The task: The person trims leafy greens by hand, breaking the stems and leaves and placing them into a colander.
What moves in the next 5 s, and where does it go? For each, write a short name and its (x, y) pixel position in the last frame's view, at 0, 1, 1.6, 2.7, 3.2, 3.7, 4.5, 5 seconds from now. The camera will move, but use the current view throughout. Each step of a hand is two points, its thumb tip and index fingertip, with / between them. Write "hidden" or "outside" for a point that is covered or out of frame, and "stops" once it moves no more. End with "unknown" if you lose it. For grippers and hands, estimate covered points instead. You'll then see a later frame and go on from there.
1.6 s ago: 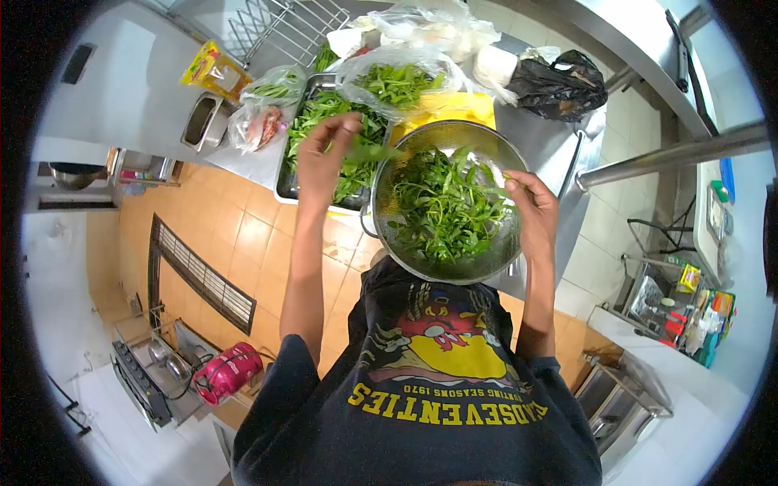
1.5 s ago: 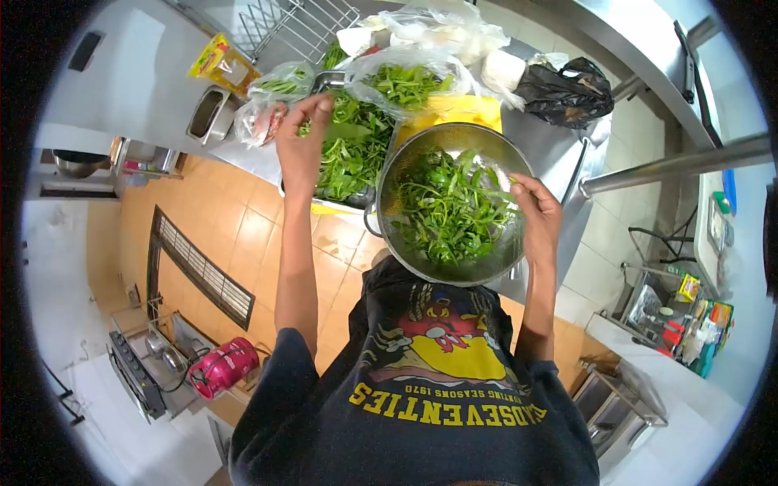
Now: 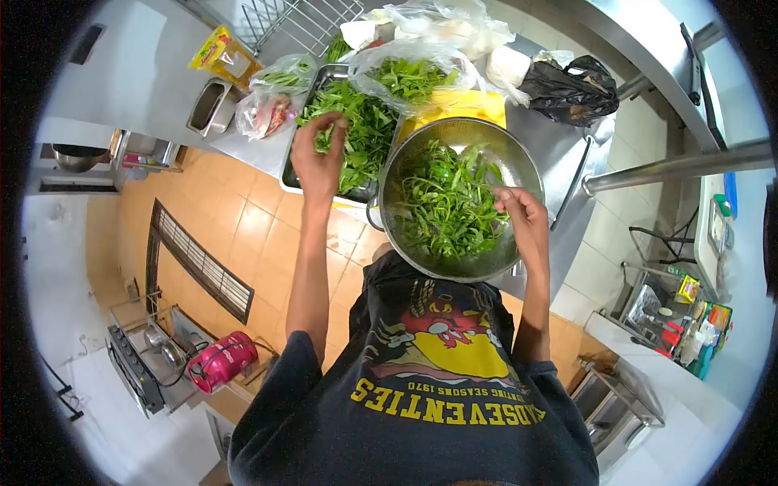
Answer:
leafy green sprig: hidden hidden (448, 192) (475, 178) (477, 177) (471, 180) (467, 188) (482, 193)
left hand: (344, 126)/(333, 115) (342, 166)/(320, 114) (406, 173)/(406, 158) (466, 198)/(465, 186) (470, 197)/(468, 187) (457, 182)/(454, 178) (447, 165)/(447, 171) (411, 79)/(408, 76)
right hand: (504, 194)/(497, 193) (503, 202)/(500, 196) (446, 210)/(455, 198) (491, 193)/(488, 181) (492, 193)/(489, 181) (490, 192)/(488, 179) (479, 197)/(482, 187) (490, 200)/(490, 190)

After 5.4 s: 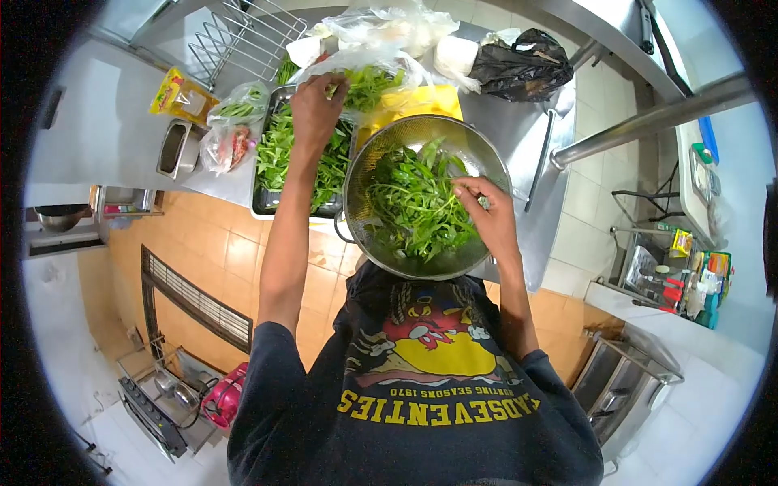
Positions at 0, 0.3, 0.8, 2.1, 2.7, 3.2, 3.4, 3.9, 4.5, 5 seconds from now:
leafy green sprig: hidden hidden hidden (403, 159) (404, 152) (388, 141) (403, 154) (421, 173) (429, 177) (430, 176)
left hand: (346, 84)/(340, 77) (339, 81)/(334, 75) (391, 123)/(391, 113) (363, 146)/(367, 146) (351, 140)/(356, 136) (348, 141)/(352, 131) (363, 146)/(366, 137) (392, 161)/(398, 153) (418, 192)/(417, 179) (422, 187)/(422, 181)
right hand: (458, 193)/(456, 183) (455, 191)/(453, 182) (457, 181)/(459, 172) (473, 182)/(467, 170) (484, 174)/(479, 160) (468, 187)/(462, 177) (458, 190)/(453, 180) (442, 183)/(439, 174) stops

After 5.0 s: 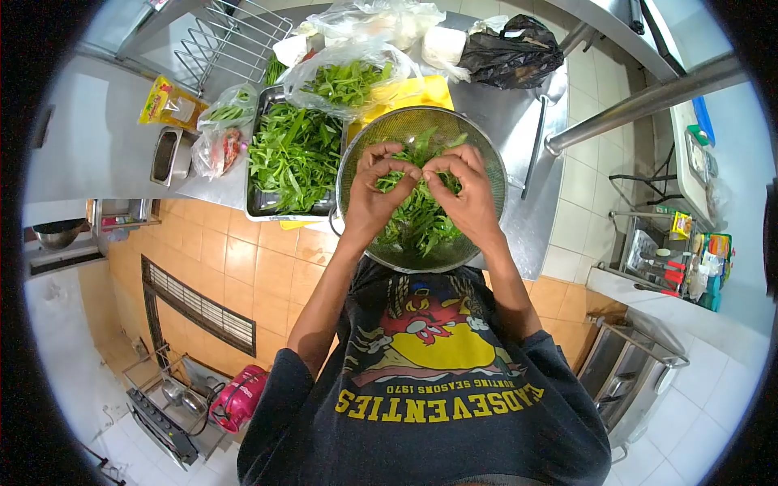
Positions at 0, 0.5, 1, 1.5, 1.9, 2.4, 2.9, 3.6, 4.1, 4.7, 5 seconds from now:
leafy green sprig: (422, 168) (451, 174) (450, 165) (446, 168) (433, 169) (364, 155) hidden hidden hidden hidden hidden
left hand: (415, 179)/(414, 173) (278, 137)/(272, 131) (282, 138)/(279, 121) (435, 178)/(432, 155) (433, 181)/(429, 166) (337, 153)/(344, 147) (263, 137)/(257, 127) (350, 161)/(351, 150) (386, 182)/(387, 172) (399, 169)/(396, 172) (411, 180)/(408, 172)
right hand: (430, 178)/(433, 171) (459, 173)/(460, 166) (461, 170)/(460, 165) (453, 168)/(452, 162) (442, 173)/(440, 167) (455, 172)/(445, 166) (451, 179)/(444, 174) (454, 199)/(453, 190) (450, 190)/(449, 185) (442, 179)/(439, 173) (433, 182)/(430, 172)

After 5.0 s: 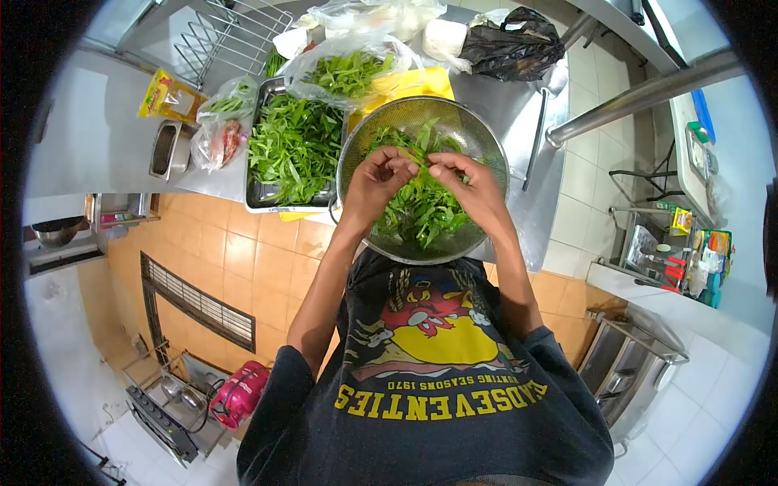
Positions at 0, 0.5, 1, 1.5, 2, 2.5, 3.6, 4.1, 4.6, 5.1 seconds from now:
leafy green sprig: (422, 158) (427, 155) (425, 152) (426, 164) (424, 154) (443, 153) (431, 156) (424, 155) stops
left hand: (412, 168)/(410, 161) (417, 168)/(414, 155) (400, 157)/(407, 153) (425, 177)/(420, 168) (409, 169)/(404, 160) (338, 110)/(341, 110) (419, 157)/(419, 146) (399, 151)/(398, 145) (409, 163)/(406, 153) (408, 162)/(404, 158)
right hand: (435, 170)/(432, 161) (437, 169)/(434, 158) (447, 169)/(440, 157) (437, 173)/(437, 167) (444, 168)/(443, 162) (456, 169)/(454, 165) (444, 165)/(443, 155) (459, 161)/(457, 150) (446, 166)/(445, 159) (446, 164)/(444, 153)

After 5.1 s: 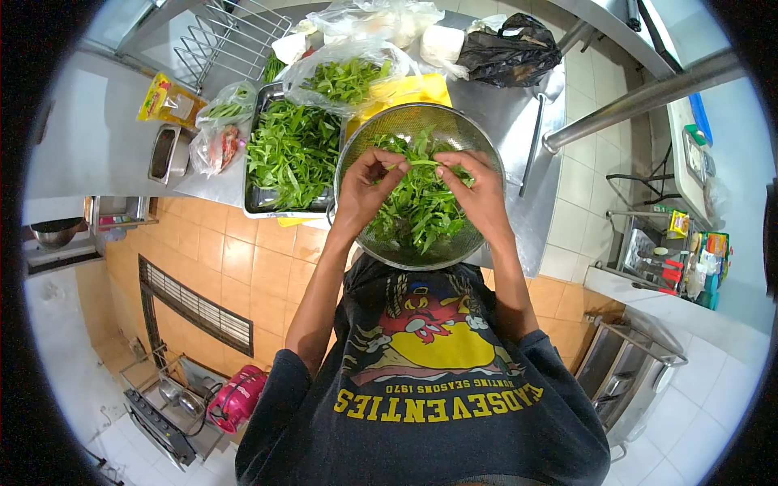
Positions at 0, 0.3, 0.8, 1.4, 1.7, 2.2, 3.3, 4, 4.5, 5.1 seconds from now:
leafy green sprig: (421, 163) (420, 166) (420, 166) (419, 168) (423, 164) (443, 164) (429, 166) (408, 164) (277, 126) hidden
left hand: (405, 169)/(401, 164) (407, 171)/(402, 166) (412, 176)/(414, 165) (413, 178)/(410, 169) (411, 168)/(410, 165) (281, 136)/(279, 128) (426, 175)/(417, 163) (384, 155)/(386, 157) (264, 126)/(259, 118) (333, 139)/(332, 126)
right hand: (442, 171)/(441, 160) (437, 173)/(437, 164) (431, 175)/(433, 166) (430, 175)/(430, 169) (433, 171)/(434, 163) (456, 166)/(454, 155) (438, 170)/(437, 162) (466, 154)/(465, 144) (466, 160)/(463, 144) (457, 161)/(454, 153)

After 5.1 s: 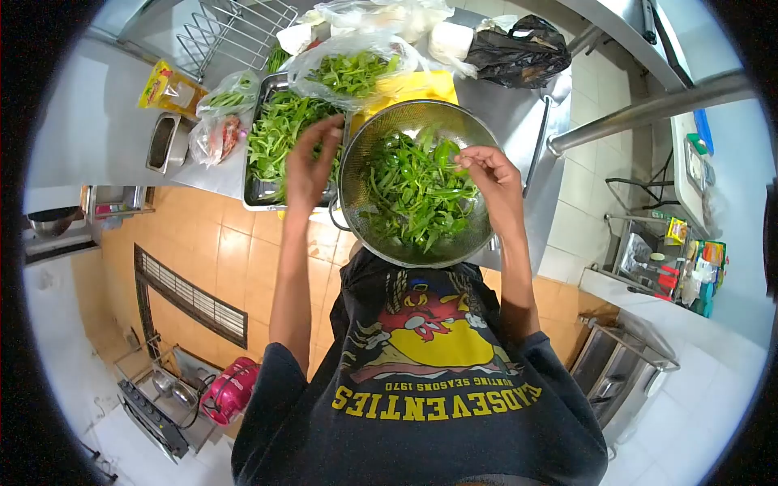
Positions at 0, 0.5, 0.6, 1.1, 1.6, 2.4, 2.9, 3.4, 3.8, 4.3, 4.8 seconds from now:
left hand: (339, 133)/(339, 120) (425, 169)/(421, 160) (406, 159)/(402, 151) (278, 133)/(267, 120) (339, 147)/(337, 132) (409, 179)/(408, 162) (398, 175)/(397, 160) (431, 188)/(425, 176) (423, 186)/(417, 175) (424, 189)/(428, 177) (414, 173)/(414, 165)
right hand: (465, 161)/(463, 152) (453, 166)/(451, 157) (452, 165)/(449, 154) (454, 171)/(449, 162) (457, 189)/(454, 175) (455, 189)/(453, 167) (461, 182)/(462, 164) (458, 171)/(455, 162) (462, 161)/(455, 160) (461, 158)/(453, 161) (462, 166)/(460, 151)

